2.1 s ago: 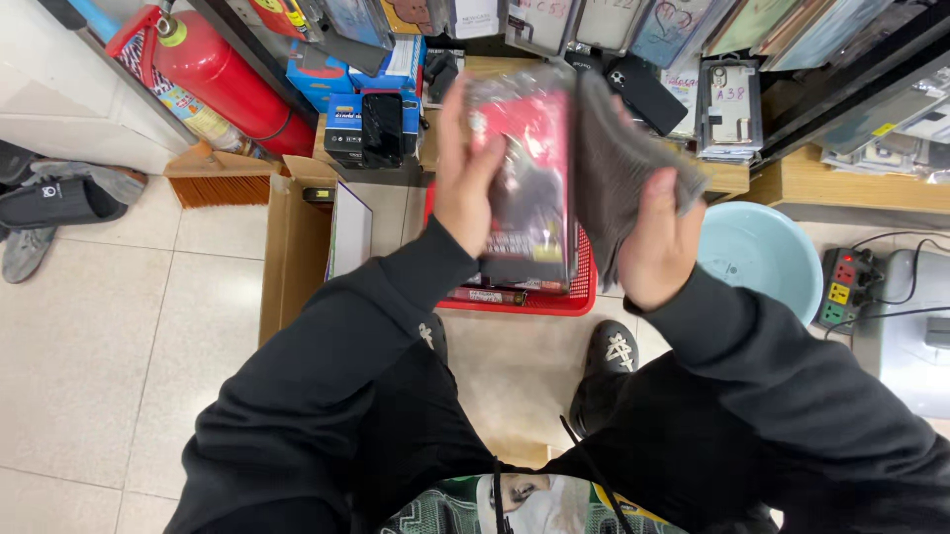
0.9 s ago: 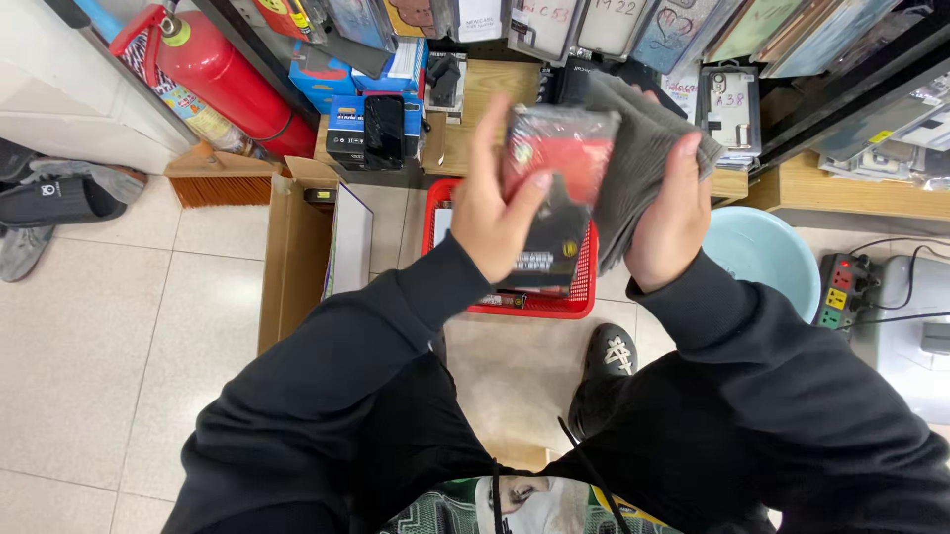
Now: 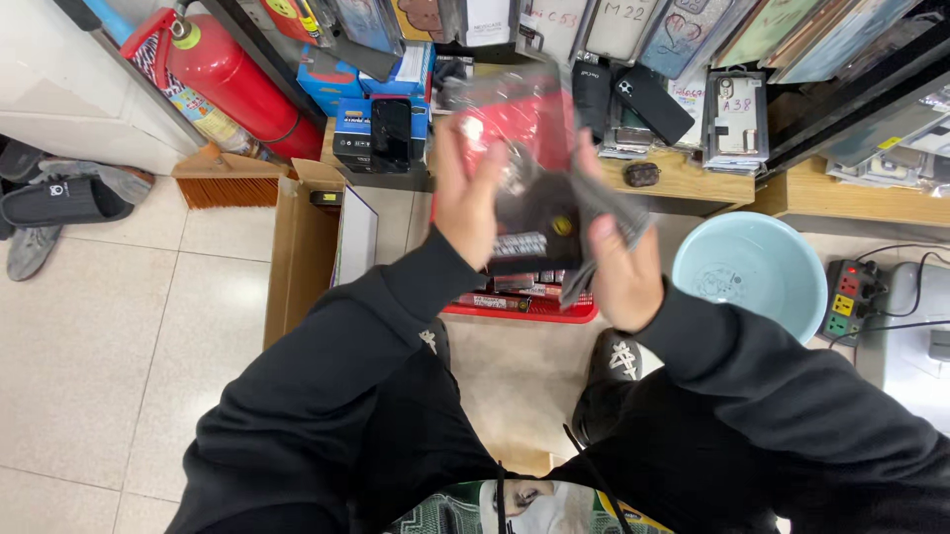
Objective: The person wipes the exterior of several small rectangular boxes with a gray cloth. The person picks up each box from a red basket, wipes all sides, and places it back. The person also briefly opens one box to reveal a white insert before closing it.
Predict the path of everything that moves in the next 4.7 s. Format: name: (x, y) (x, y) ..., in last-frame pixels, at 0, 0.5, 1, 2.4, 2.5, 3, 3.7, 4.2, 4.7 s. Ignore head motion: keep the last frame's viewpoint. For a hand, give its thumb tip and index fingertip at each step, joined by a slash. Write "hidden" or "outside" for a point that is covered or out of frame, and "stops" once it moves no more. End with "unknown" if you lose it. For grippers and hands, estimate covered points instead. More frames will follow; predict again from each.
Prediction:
red tempered glass box: (518, 168) (594, 209) (546, 171) (556, 223) (558, 216) (505, 160) (552, 198) (520, 168) (564, 213)
gray cloth: (601, 215) (680, 147) (537, 226) (590, 163) (610, 150) (516, 247) (623, 181) (528, 235) (629, 164)
left hand: (500, 141)/(474, 101) (544, 195)/(588, 186) (484, 151)/(571, 165) (543, 181)/(536, 153) (546, 184)/(541, 164) (490, 139)/(486, 128) (545, 163)/(530, 149) (505, 141)/(506, 140) (555, 183)/(541, 159)
right hand: (598, 211)/(576, 147) (697, 159)/(676, 105) (511, 312)/(486, 239) (589, 236)/(576, 166) (624, 201)/(616, 140) (508, 309)/(493, 248) (636, 180)/(599, 129) (529, 284)/(506, 224) (643, 157)/(634, 104)

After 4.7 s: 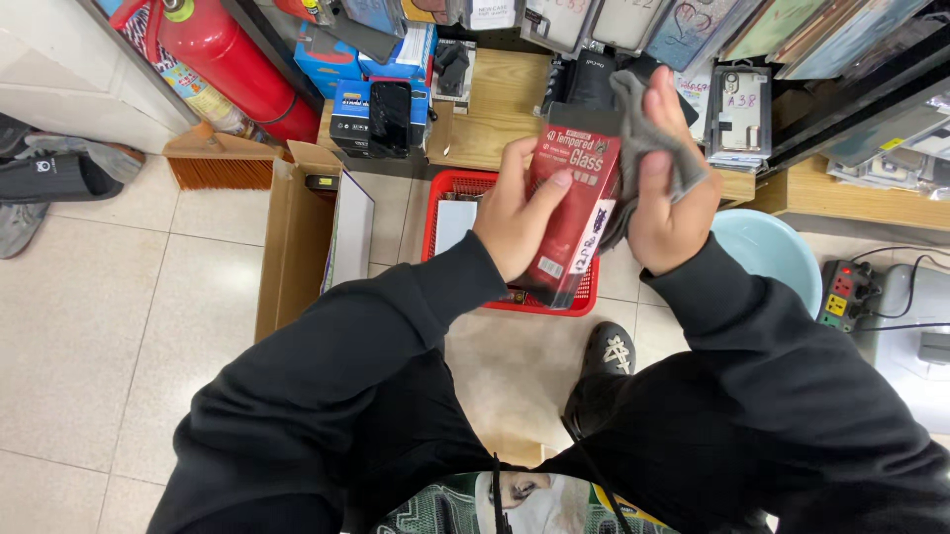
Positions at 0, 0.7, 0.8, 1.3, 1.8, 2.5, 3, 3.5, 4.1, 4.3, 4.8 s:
red tempered glass box: (570, 205) (543, 149) (560, 158) (563, 179) (546, 159) (553, 176) (524, 155) (570, 236) (567, 193) (513, 138) (557, 223)
gray cloth: (641, 156) (546, 201) (564, 194) (647, 151) (550, 193) (638, 148) (532, 214) (607, 165) (646, 156) (523, 233) (591, 156)
left hand: (563, 173)/(548, 148) (492, 122)/(573, 131) (515, 136)/(578, 128) (531, 139)/(581, 140) (499, 142)/(558, 128) (533, 145)/(566, 122) (479, 134)/(545, 134) (568, 202)/(599, 168) (529, 165)/(569, 133) (468, 124)/(535, 106) (550, 163)/(606, 141)
right hand: (657, 148)/(649, 93) (503, 283)/(497, 205) (523, 271)/(522, 184) (693, 146)/(677, 118) (522, 271)/(516, 182) (678, 141)/(642, 107) (520, 280)/(509, 197) (599, 208)/(607, 121) (682, 140)/(688, 124) (520, 323)/(490, 237) (588, 203)/(591, 123)

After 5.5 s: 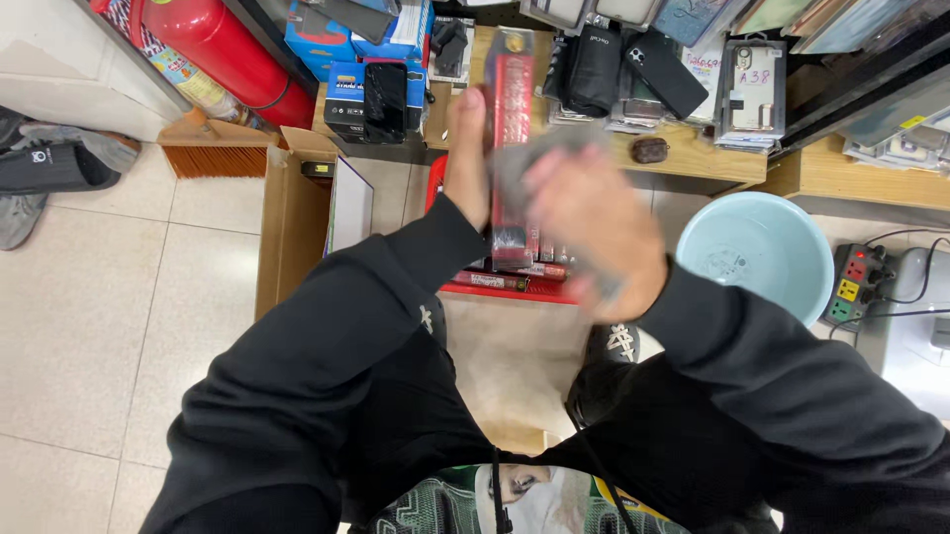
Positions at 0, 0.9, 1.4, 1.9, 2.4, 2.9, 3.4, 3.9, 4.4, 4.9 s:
red tempered glass box: (512, 148) (575, 158) (570, 217) (586, 234) (588, 246) (594, 197) (548, 147) (568, 134) (553, 142) (505, 126)
gray cloth: (546, 185) (697, 169) (642, 223) (650, 199) (648, 218) (670, 161) (631, 199) (691, 148) (613, 163) (625, 175)
left hand: (475, 100)/(497, 106) (574, 221)/(552, 89) (573, 271)/(583, 151) (574, 285)/(592, 166) (571, 291)/(597, 178) (591, 241)/(588, 130) (565, 188)/(541, 84) (569, 178)/(547, 84) (571, 178)/(558, 89) (508, 112)/(474, 51)
right hand: (584, 281)/(531, 204) (767, 191)/(714, 121) (689, 304)/(615, 205) (685, 293)/(618, 185) (701, 279)/(619, 194) (702, 210)/(635, 96) (664, 245)/(602, 150) (789, 124)/(691, 68) (620, 205)/(597, 111) (722, 125)/(624, 106)

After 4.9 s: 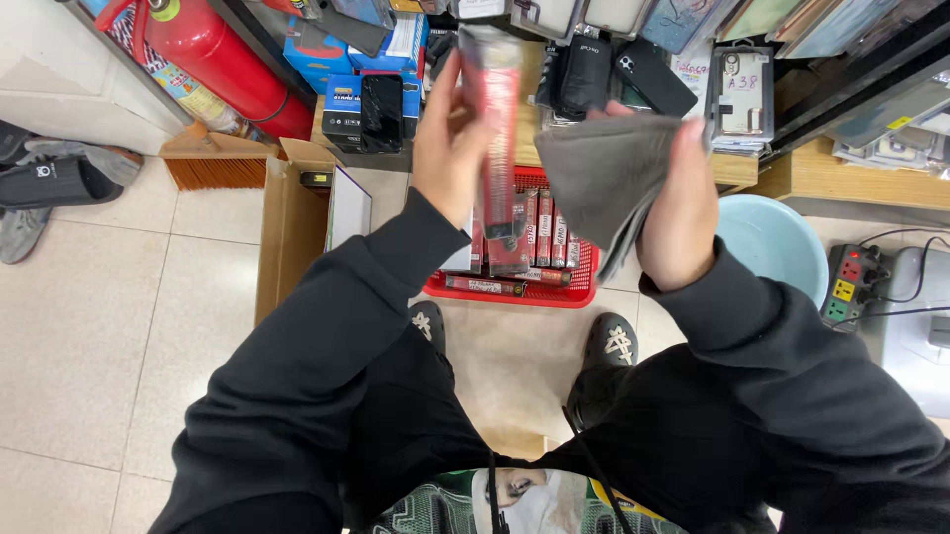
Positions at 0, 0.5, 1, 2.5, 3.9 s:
red tempered glass box: (494, 133) (502, 142) (564, 217) (462, 130) (426, 106)
gray cloth: (609, 178) (488, 204) (604, 125) (531, 182) (555, 214)
left hand: (497, 120)/(463, 62) (459, 113)/(508, 114) (559, 168)/(602, 167) (400, 102)/(459, 84) (404, 120)/(368, 75)
right hand: (697, 127)/(607, 112) (480, 293)/(466, 208) (638, 114)/(605, 80) (533, 251)/(514, 195) (610, 180)/(580, 162)

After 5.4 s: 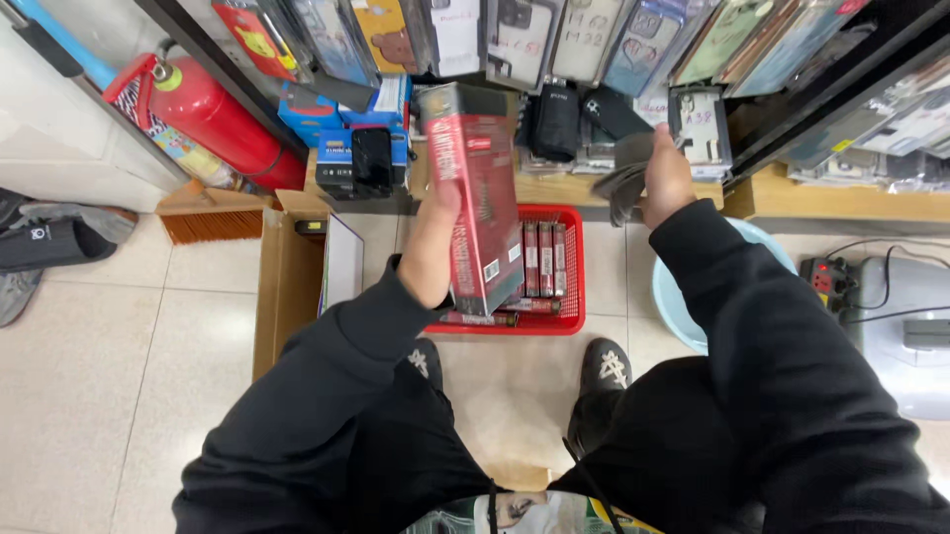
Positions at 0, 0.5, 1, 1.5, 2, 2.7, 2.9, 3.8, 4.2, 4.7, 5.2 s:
red tempered glass box: (475, 197) (476, 197) (483, 183) (535, 179) (551, 197) (517, 188) (523, 192) (509, 176) (515, 186) (507, 186) (473, 163)
gray cloth: (626, 175) (600, 16) (592, 11) (583, 24) (583, 24) hidden hidden hidden hidden hidden hidden
left hand: (451, 184)/(481, 144) (464, 196)/(493, 155) (488, 189)/(483, 128) (523, 222)/(521, 122) (529, 239)/(550, 151) (521, 236)/(505, 136) (513, 242)/(503, 147) (500, 224)/(482, 133) (499, 224)/(518, 168) (513, 202)/(488, 135) (511, 182)/(489, 189)
right hand: (655, 118)/(646, 139) outside (629, 23)/(631, 16) (568, 164)/(566, 120) (597, 188)/(590, 148) (805, 252)/(797, 260) (801, 410)/(812, 411) (554, 193)/(553, 178) (542, 227)/(546, 223) (533, 229)/(532, 205) (530, 233)/(524, 208)

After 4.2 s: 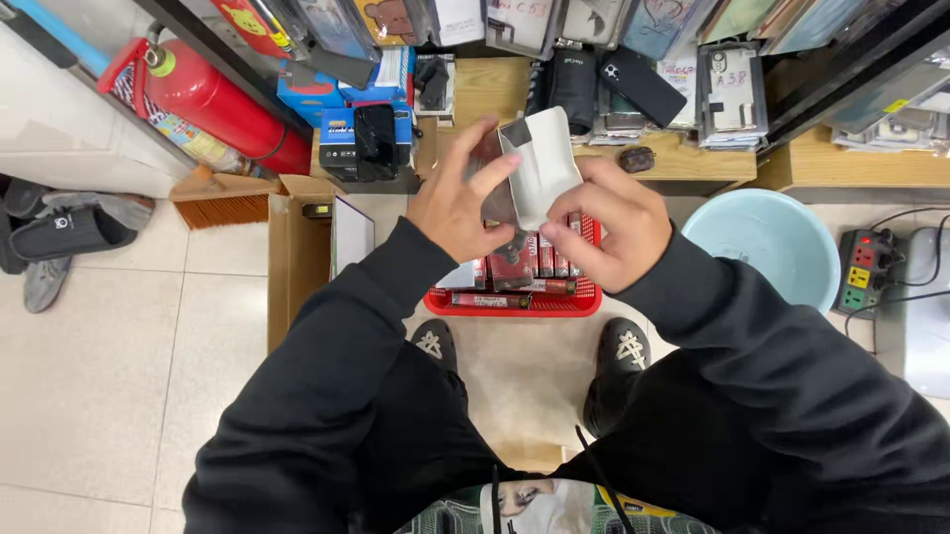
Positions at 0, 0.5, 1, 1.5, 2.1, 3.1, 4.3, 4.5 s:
red tempered glass box: (520, 175) (508, 178) (465, 162) (483, 166) (503, 174) (520, 165) (523, 235) (533, 244)
white paper sleeve insert: hidden hidden hidden hidden hidden (656, 127) (637, 187) (635, 185)
left hand: (506, 212)/(521, 155) (519, 189)/(486, 122) (513, 172)/(483, 188) (493, 198)/(552, 137) (515, 207)/(528, 137) (524, 209)/(505, 130) (550, 234)/(502, 219) (565, 242)/(518, 223)
right hand: (547, 221)/(551, 216) (538, 223)/(536, 197) (532, 231)/(524, 205) (551, 196)/(533, 184) (566, 171)/(569, 168) (740, 81)/(753, 108) (696, 132)/(707, 149) (693, 130)/(705, 147)

